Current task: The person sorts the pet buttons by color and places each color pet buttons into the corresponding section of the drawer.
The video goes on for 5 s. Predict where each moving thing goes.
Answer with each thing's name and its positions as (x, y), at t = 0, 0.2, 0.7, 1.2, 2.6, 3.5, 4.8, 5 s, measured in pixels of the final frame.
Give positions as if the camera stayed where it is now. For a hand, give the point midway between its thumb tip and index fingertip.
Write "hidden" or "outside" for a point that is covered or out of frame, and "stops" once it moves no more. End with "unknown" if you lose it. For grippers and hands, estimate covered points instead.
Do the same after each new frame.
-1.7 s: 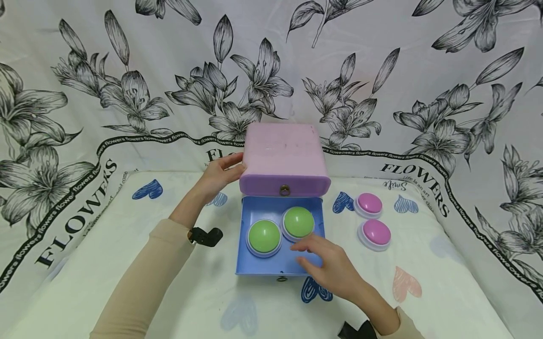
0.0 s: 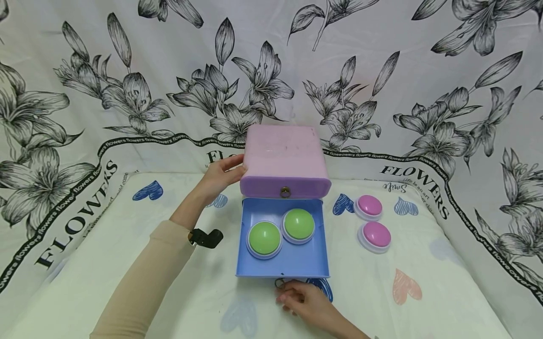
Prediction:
blue drawer: (283, 240) (283, 240) (283, 240) (283, 240) (283, 224) (283, 216) (282, 207) (283, 206)
right hand: (273, 299) (270, 297) (267, 292) (268, 290) (270, 249) (269, 233) (268, 215) (268, 215)

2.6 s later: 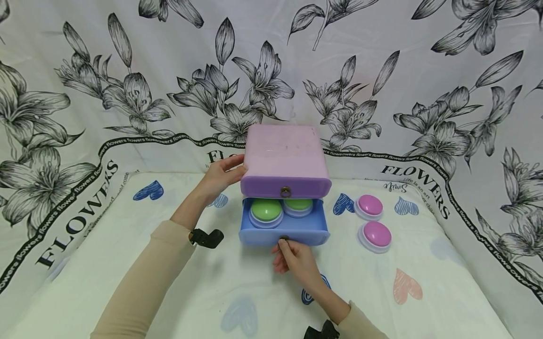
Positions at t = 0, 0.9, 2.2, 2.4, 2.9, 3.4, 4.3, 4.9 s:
blue drawer: (283, 224) (284, 216) (283, 206) stops
right hand: (270, 249) (269, 233) (268, 215) (268, 214) (268, 214) (272, 217) (277, 227) (272, 226)

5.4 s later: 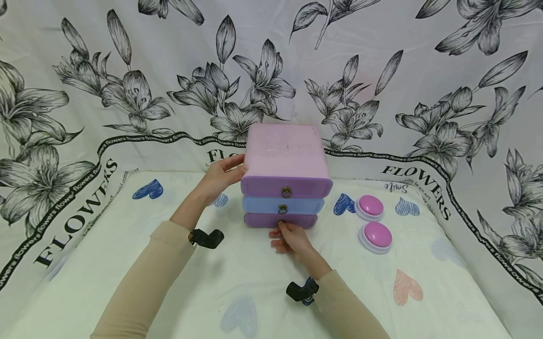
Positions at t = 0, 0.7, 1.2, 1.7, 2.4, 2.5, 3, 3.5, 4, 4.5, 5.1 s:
purple drawer: (281, 221) (281, 224) (281, 227) (282, 231) (283, 237) (282, 238) (281, 242) (281, 245) stops
right hand: (270, 228) (270, 234) (271, 242) (273, 251) (273, 267) (273, 268) (271, 278) (271, 286) (271, 291) (271, 295) (272, 300)

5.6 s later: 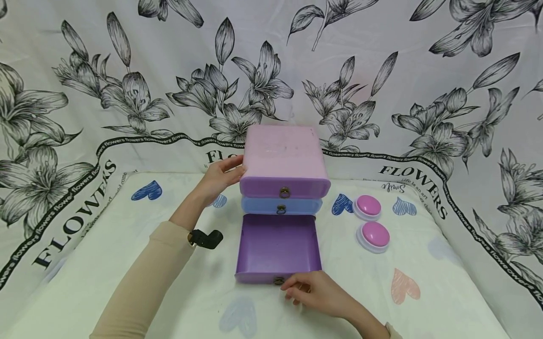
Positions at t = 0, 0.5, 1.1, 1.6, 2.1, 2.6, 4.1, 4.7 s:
pink pet button: (374, 236) (374, 236) (374, 236) (374, 236) (374, 236) (374, 235) (333, 227) (301, 232)
right hand: (279, 295) (304, 256) (348, 221) (373, 223) (376, 231) (374, 234) (330, 226) (296, 232)

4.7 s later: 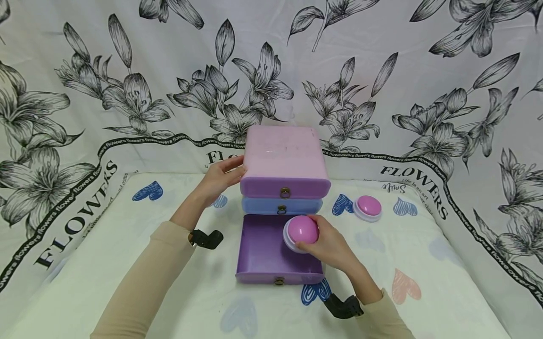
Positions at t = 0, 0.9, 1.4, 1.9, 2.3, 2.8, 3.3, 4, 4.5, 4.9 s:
pink pet button: (301, 233) (266, 241) (260, 245) stops
right hand: (296, 232) (262, 241) (253, 245) (255, 245) (255, 242) (264, 235) (299, 220) (346, 202) (361, 196) (368, 201)

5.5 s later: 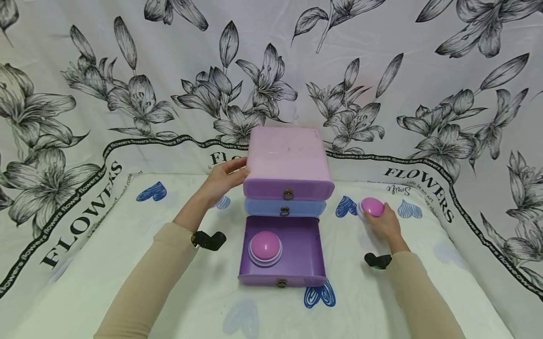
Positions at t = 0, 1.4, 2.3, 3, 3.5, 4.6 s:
pink pet button: (372, 208) (360, 212) (332, 229) (305, 235) (298, 236) (295, 237)
right hand: (372, 208) (360, 213) (330, 229) (303, 235) (294, 234) (290, 237)

